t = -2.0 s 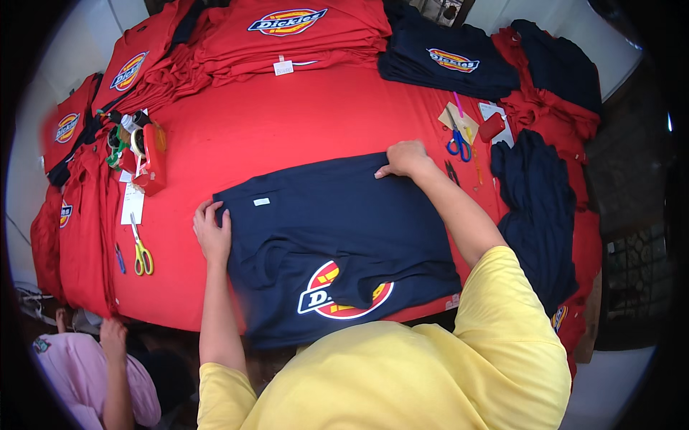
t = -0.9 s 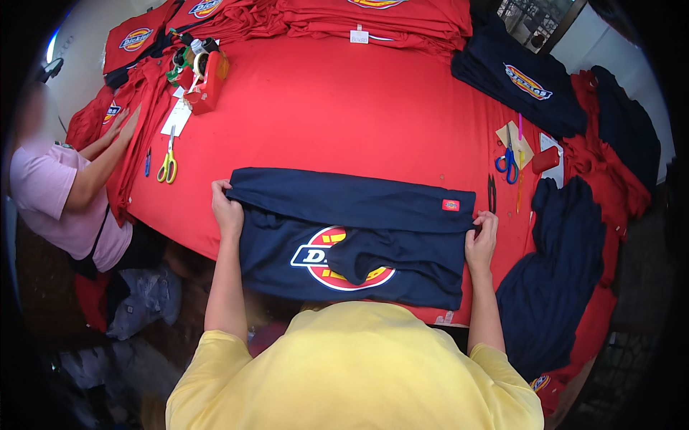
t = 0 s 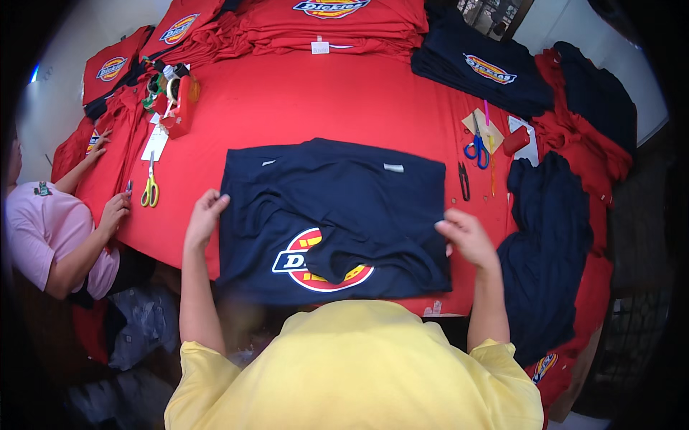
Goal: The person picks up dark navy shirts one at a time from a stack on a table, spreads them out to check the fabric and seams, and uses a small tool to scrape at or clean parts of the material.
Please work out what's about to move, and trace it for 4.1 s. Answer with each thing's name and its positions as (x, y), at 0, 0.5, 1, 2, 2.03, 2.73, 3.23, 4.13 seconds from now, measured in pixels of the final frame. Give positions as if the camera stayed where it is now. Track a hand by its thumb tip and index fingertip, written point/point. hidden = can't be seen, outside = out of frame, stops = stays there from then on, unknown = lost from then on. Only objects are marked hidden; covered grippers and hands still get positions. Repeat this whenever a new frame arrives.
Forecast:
navy sleeveless Dickies shirt: (334, 220) (335, 205) (294, 235) (335, 192) (336, 192) (393, 306) (587, 57) (596, 98)
navy sleeveless Dickies shirt: (547, 247) (547, 247) (547, 247) (547, 247) (547, 247) (547, 247) (547, 247) (579, 236)
left hand: (225, 192)/(223, 197) (107, 169)/(116, 135) (177, 213)/(172, 168) (216, 247)/(201, 219) (220, 253)/(199, 227) (119, 115)/(119, 70) (602, 36)/(577, 21) (545, 340)/(540, 338)
right hand: (446, 225)/(448, 230) (579, 176)/(563, 159) (487, 198)/(488, 196) (428, 252)/(435, 246) (426, 254)/(434, 248) (591, 261)/(589, 248) unknown

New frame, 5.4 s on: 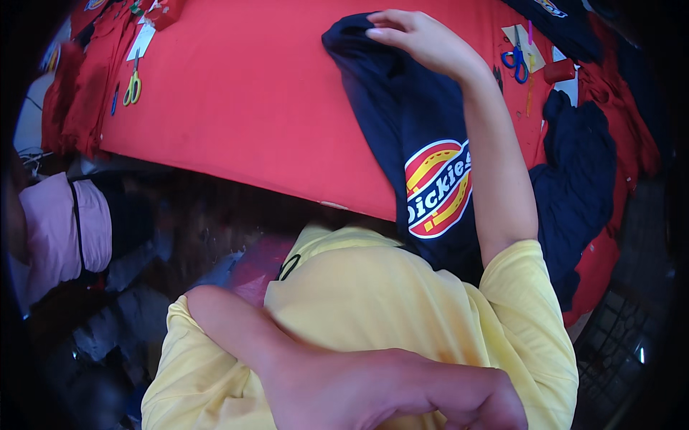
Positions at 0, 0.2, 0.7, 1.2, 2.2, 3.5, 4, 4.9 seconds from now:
navy sleeveless Dickies shirt: (420, 140) (417, 142) (406, 139) (277, 161) (293, 160) (298, 41) (328, 89) (321, 76)
left hand: outside outside/(517, 426) (383, 81)/(372, 57) (154, 267)/(150, 229) (109, 172)/(98, 128) outside (271, 44)/(265, 27) outside
right hand: (374, 32)/(375, 19) (434, 62)/(429, 52) (357, 31)/(370, 31) (391, 34)/(379, 38) (433, 138)/(407, 119) outside (402, 41)/(397, 32) outside

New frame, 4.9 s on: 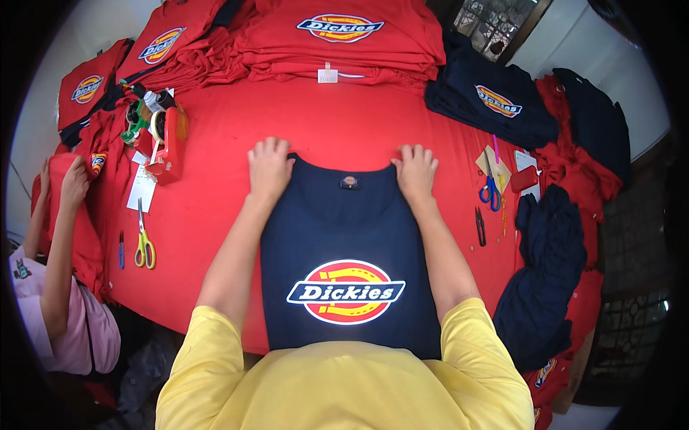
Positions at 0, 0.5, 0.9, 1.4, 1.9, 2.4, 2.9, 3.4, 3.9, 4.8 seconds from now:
navy sleeveless Dickies shirt: (347, 263) (347, 259) (345, 262) (353, 268) (345, 275) (352, 284) (347, 299) (347, 283) (348, 288) (357, 279)
left hand: (293, 153)/(285, 146) (337, 205)/(345, 185) (269, 221)/(257, 212) (292, 248)/(281, 234) (262, 225)/(255, 230) (306, 291)/(295, 286) (331, 274)/(334, 264) (375, 294)/(376, 281) (352, 307)/(346, 297) (171, 166)/(166, 158)
right hand: (397, 158)/(401, 150) (368, 195)/(356, 182) (337, 190)/(325, 180) (369, 187)/(371, 180) (346, 282)/(350, 280) (404, 257)/(410, 247) (341, 238)/(336, 229) (390, 304)/(385, 288) (385, 299)/(381, 288) (526, 189)/(520, 175)

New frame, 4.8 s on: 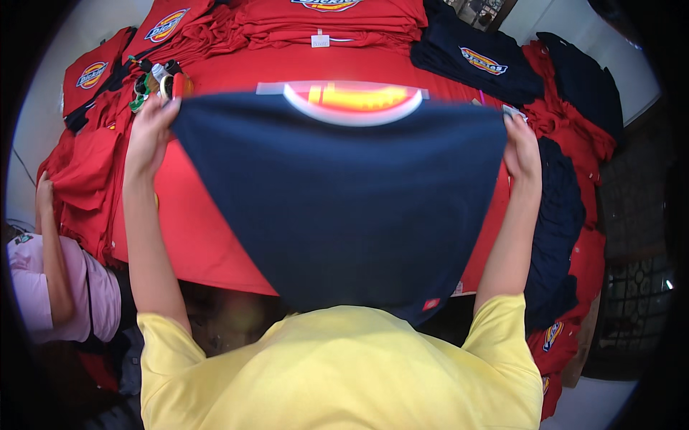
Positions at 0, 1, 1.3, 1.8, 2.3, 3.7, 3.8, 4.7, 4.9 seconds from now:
navy sleeveless Dickies shirt: (344, 193) (350, 145) (341, 152) (340, 158) (348, 250) (337, 144) (339, 143) (338, 147) (347, 162)
left hand: (178, 104)/(174, 99) (274, 217)/(269, 215) (279, 232)/(278, 215) (237, 228)/(231, 219) (108, 371)/(127, 354) (258, 144)/(256, 147) (271, 118)/(266, 126) (270, 207)/(317, 212) (177, 241)/(207, 212)
right hand: (506, 118)/(499, 107) (467, 216)/(472, 216) (428, 233)/(427, 224) (460, 230)/(453, 206) (577, 289)/(570, 285) (398, 182)/(415, 200) (402, 177)/(418, 194) (462, 191)/(434, 177) (528, 183)/(516, 179)

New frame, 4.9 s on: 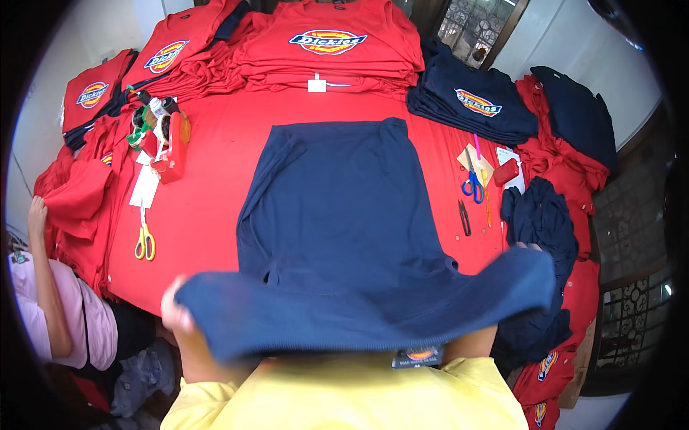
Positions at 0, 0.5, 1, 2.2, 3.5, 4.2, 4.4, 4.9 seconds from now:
navy sleeveless Dickies shirt: (344, 242) (337, 212) (332, 221) (353, 276) (328, 244) (377, 258) (392, 260) (466, 125)
left hand: (184, 305)/(212, 280) (334, 233)/(334, 225) (357, 330)/(364, 271) (266, 291)/(274, 281) (371, 319)/(375, 306) (202, 235)/(205, 213) (160, 281)/(163, 271) unknown
right hand: (518, 242)/(506, 242) (360, 241)/(349, 238) (375, 298)/(344, 268) (494, 227)/(476, 227) (373, 323)/(383, 315) (498, 249)/(495, 252) (526, 201)/(529, 199) (653, 140)/(646, 120)

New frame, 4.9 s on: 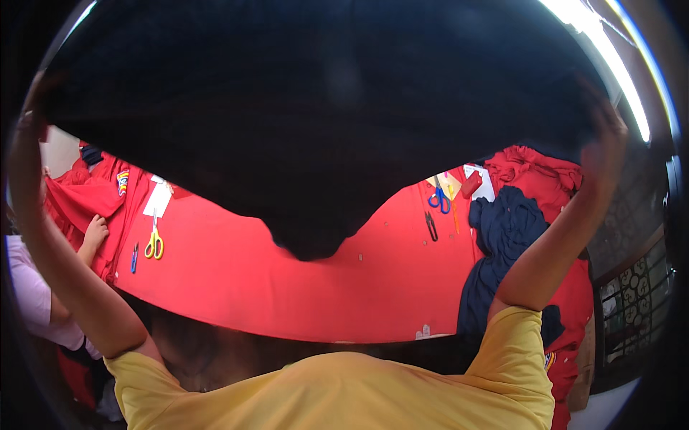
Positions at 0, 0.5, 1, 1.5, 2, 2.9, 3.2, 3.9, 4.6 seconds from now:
navy sleeveless Dickies shirt: (323, 113) (303, 104) (308, 228) (309, 240) (312, 241) (303, 235) (293, 240) (308, 222) (299, 244)
left hand: (56, 113)/(66, 106) (103, 100)/(112, 89) (263, 279)/(268, 265) (300, 292)/(299, 273) (294, 260)/(294, 242) (235, 301)/(215, 288) (231, 314)/(222, 308) (368, 306)/(375, 275) (272, 279)/(274, 260)
right hand: (575, 99)/(566, 86) (507, 118)/(495, 104) (384, 271)/(374, 265) (339, 287)/(334, 271) (338, 253)/(335, 239) (330, 181)/(323, 175) (259, 181)/(246, 174) (400, 147)/(398, 141) (313, 290)/(313, 269)

